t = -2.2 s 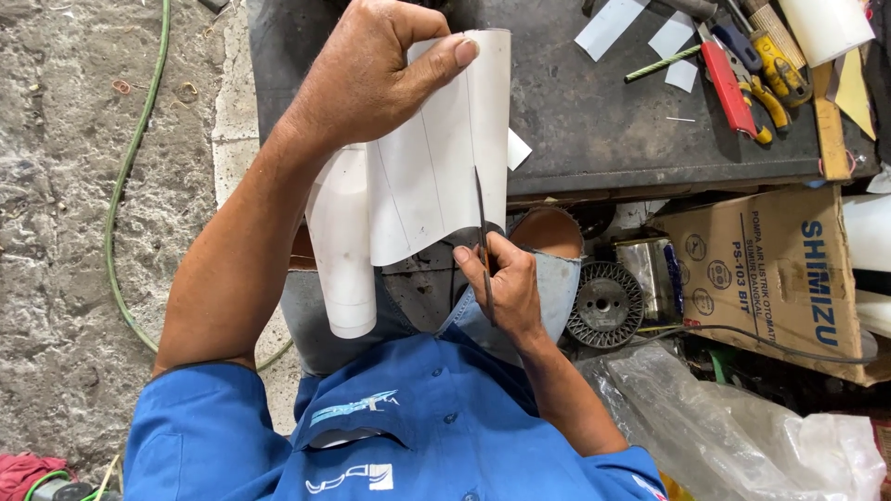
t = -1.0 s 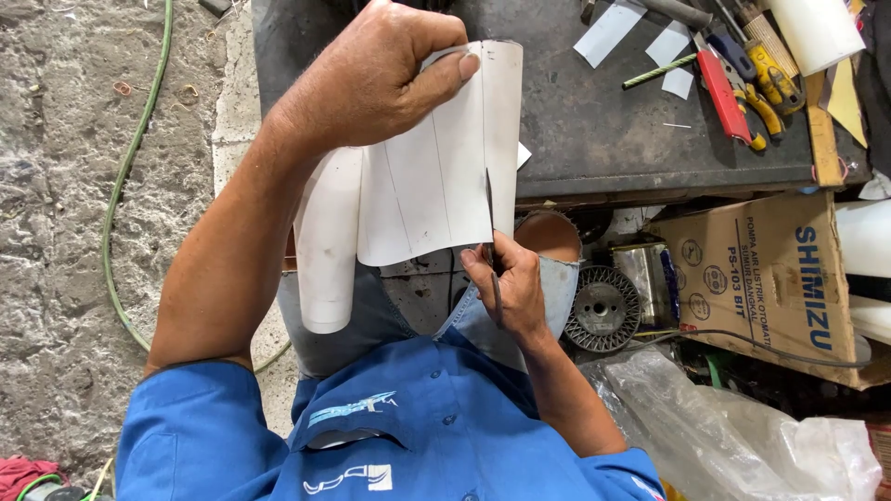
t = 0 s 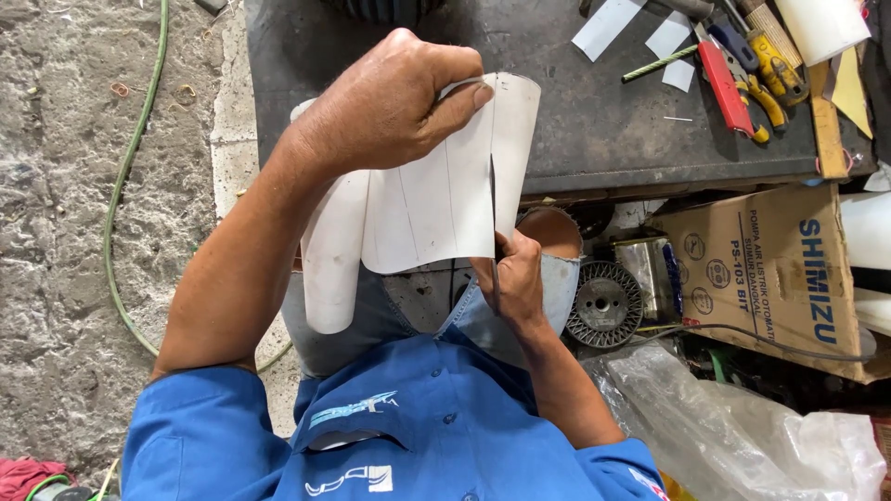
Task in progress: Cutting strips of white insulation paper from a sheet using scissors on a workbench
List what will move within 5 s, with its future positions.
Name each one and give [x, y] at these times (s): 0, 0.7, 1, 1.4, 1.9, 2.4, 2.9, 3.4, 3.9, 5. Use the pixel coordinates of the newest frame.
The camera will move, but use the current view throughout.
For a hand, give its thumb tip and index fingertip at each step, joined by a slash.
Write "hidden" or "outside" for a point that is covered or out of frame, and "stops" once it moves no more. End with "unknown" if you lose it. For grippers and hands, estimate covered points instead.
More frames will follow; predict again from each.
curled white insulation paper sheet: [411, 195] [407, 194] [401, 193] [397, 200] [403, 216] [406, 212] [415, 214] [414, 219] [412, 221] [408, 229]
dark metal scissors: [496, 237] [495, 234] [497, 231] [500, 228] [502, 229] [503, 220] [504, 216] [504, 209] [500, 207] [501, 190]
left hand: [487, 88]/[428, 101] [481, 97]/[430, 109] [473, 96]/[432, 107] [465, 91]/[427, 110] [480, 124]/[440, 136] [477, 110]/[430, 127] [483, 115]/[435, 131] [483, 121]/[438, 138] [482, 124]/[434, 142] [471, 111]/[457, 146]
right hand: [466, 244]/[479, 258] [467, 237]/[494, 262] [482, 244]/[481, 268] [495, 240]/[476, 261] [511, 252]/[483, 259] [488, 235]/[483, 243] [477, 232]/[471, 219] [474, 238]/[469, 208] [478, 239]/[472, 207] [483, 217]/[481, 228]

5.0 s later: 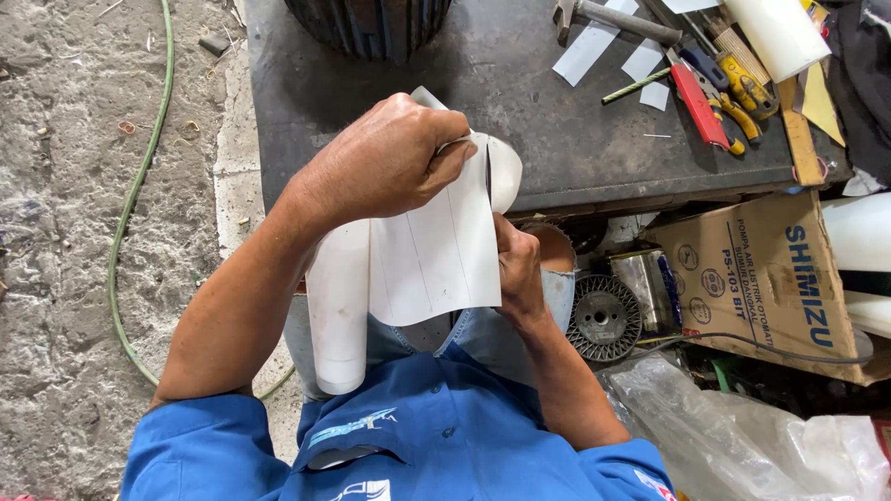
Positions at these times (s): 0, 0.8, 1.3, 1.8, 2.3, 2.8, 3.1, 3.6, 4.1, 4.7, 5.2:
curled white insulation paper sheet: [404, 248] [406, 252] [406, 237] [399, 201] [387, 200] [358, 200] [358, 232] [338, 216] [356, 226] [370, 184] [402, 210]
dark metal scissors: [491, 209] [495, 194] [492, 169] [484, 155] [470, 156] [472, 217] [478, 225] [480, 217] [497, 192] [494, 256] [518, 227]
left hand: [458, 137]/[447, 169] [468, 144]/[422, 161] [468, 125]/[419, 141] [454, 95]/[405, 106] [436, 105]/[405, 115] [382, 227]/[423, 200] [336, 290]/[367, 277] [322, 214]/[298, 170] [389, 155]/[362, 125] [438, 66]/[386, 97] [468, 117]/[435, 113]
right hand: [475, 235]/[475, 246] [486, 235]/[481, 228] [475, 209]/[477, 209] [478, 178]/[485, 196] [441, 197]/[451, 191] [435, 240]/[447, 230] [431, 247]/[444, 239] [426, 241]/[437, 227] [441, 220]/[458, 219] [466, 273]/[471, 273] [456, 230]/[482, 221]

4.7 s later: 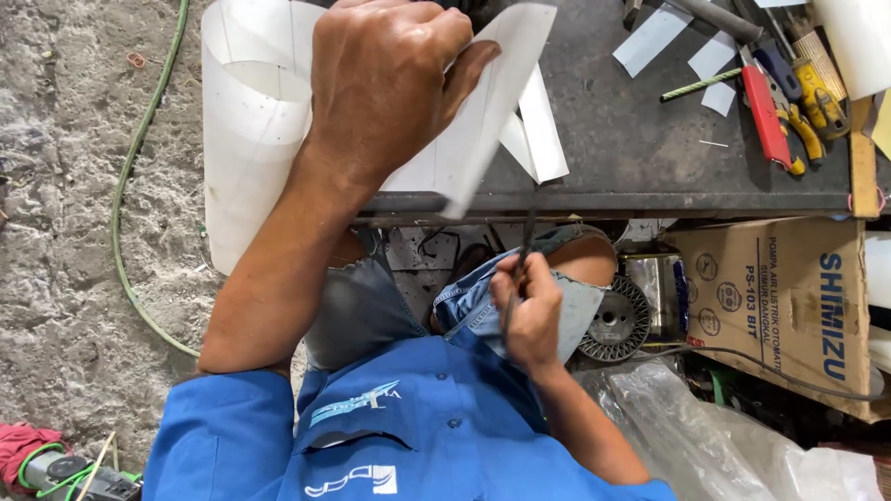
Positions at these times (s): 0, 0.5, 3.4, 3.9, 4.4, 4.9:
curled white insulation paper sheet: [404, 170] [435, 203] hidden hidden [416, 179] [430, 190]
dark metal scissors: [523, 257] [559, 235] [489, 262] [489, 263] [493, 268] [498, 266]
left hand: [498, 42]/[434, 73] [527, 108]/[489, 99] unknown
right hand: [492, 273]/[495, 271] [490, 229]/[520, 223] [473, 284]/[473, 296] [472, 283]/[473, 296] [471, 282]/[479, 295] [476, 276]/[485, 291]

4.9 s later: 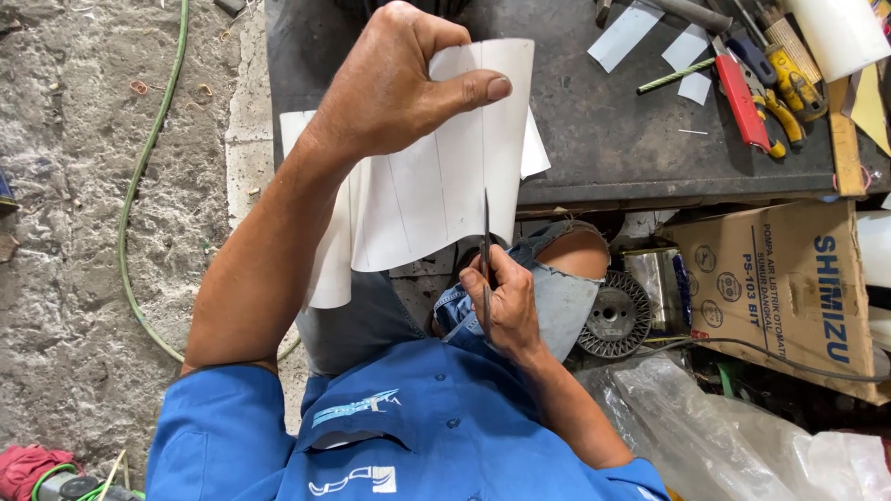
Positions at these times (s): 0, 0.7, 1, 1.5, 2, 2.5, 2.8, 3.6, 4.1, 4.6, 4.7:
curled white insulation paper sheet: [411, 184] [415, 184] [413, 184] [410, 198] [409, 202] [410, 203] [399, 207] [399, 220] [405, 225] stops
dark metal scissors: [486, 259] [491, 250] [493, 251] [496, 248] [498, 243] [498, 239] [499, 231] [499, 203] [501, 189] stops
left hand: [513, 82]/[431, 96] [519, 91]/[433, 101] [512, 85]/[454, 104] [527, 110]/[460, 123] [526, 119]/[441, 123] [513, 108]/[445, 120] [471, 99]/[440, 113] [474, 116]/[429, 130] [482, 124]/[454, 139] [475, 127]/[481, 144] [474, 127]/[480, 144]
right hand: [464, 269]/[476, 285] [465, 256]/[488, 278] [467, 263]/[480, 280] [468, 251]/[474, 269] [469, 246]/[491, 266] [470, 238]/[474, 230] [477, 234]/[478, 243] [481, 259]/[497, 249] [491, 239]/[500, 234] [501, 245]/[512, 247] [498, 246]/[509, 244]

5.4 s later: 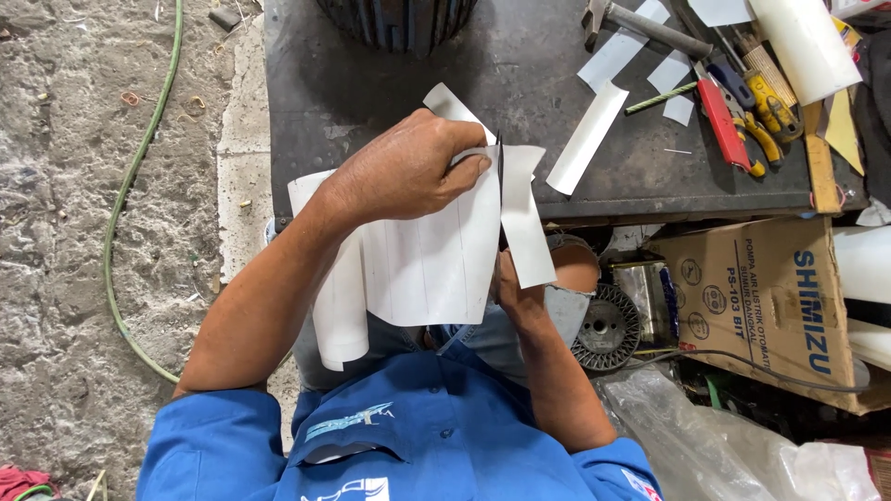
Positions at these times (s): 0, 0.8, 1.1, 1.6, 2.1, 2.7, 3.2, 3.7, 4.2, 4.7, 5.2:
curled white insulation paper sheet: [404, 250] [407, 211] [396, 190] [399, 199] [390, 204] [400, 205] [383, 196] [370, 169] [388, 180] stops
dark metal scissors: [501, 209] [505, 168] [535, 138] [508, 166] [515, 186] [525, 198] [508, 225] [458, 283] [484, 258] [480, 260] [477, 262]
white insulation paper strip: [525, 216] [555, 177] [587, 137] [588, 106] stops
left hand: [475, 153]/[474, 173] [479, 106]/[438, 115] [460, 78]/[438, 100] [457, 83]/[440, 95] [444, 127]/[400, 96] [423, 115]/[388, 121] [439, 104]/[388, 113] [443, 37]/[387, 58] [463, 49]/[403, 82] [450, 37]/[386, 61] [450, 38]/[410, 43]
right hand: [489, 250]/[515, 229] [489, 175]/[482, 202] [531, 119]/[531, 173] [470, 168]/[486, 169] [464, 203]/[487, 196] [473, 218]/[493, 215] [467, 242]/[480, 240] [430, 303]/[450, 293] [462, 270]/[463, 273] [461, 275]/[463, 288] [458, 279]/[465, 294]

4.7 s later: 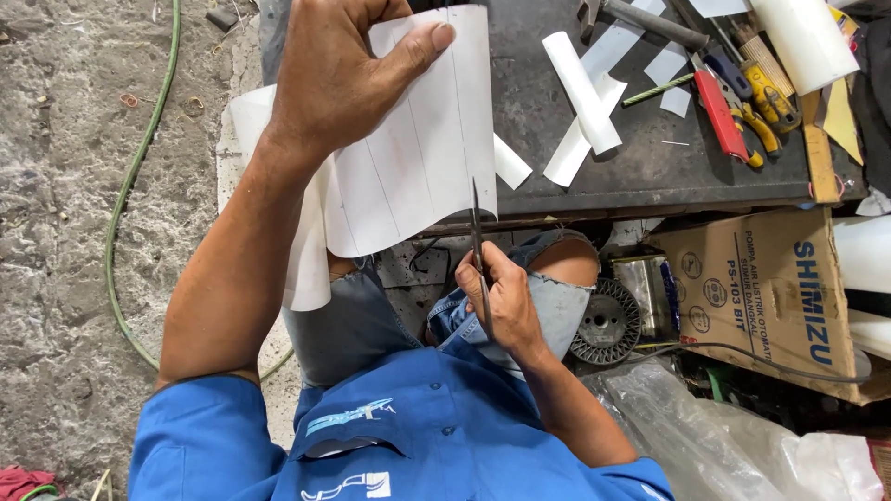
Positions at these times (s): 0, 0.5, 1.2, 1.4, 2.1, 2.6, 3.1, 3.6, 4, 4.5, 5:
left hand: [443, 25]/[379, 50] [442, 26]/[403, 32] [443, 28]/[415, 36] [446, 29]/[423, 33] [449, 29]/[419, 33] [445, 28]/[421, 27] [450, 27]/[422, 20] [452, 30]/[405, 35] [450, 29]/[394, 45] [454, 33]/[411, 56] [459, 33]/[408, 63]
right hand: [458, 265]/[461, 279] [456, 270]/[463, 285] [457, 271]/[462, 285] [457, 271]/[460, 285] [455, 270]/[462, 286] [455, 270]/[462, 287] [455, 269]/[460, 284] [457, 271]/[461, 286] [457, 271]/[462, 285] [455, 268]/[475, 289] [456, 264]/[480, 288]

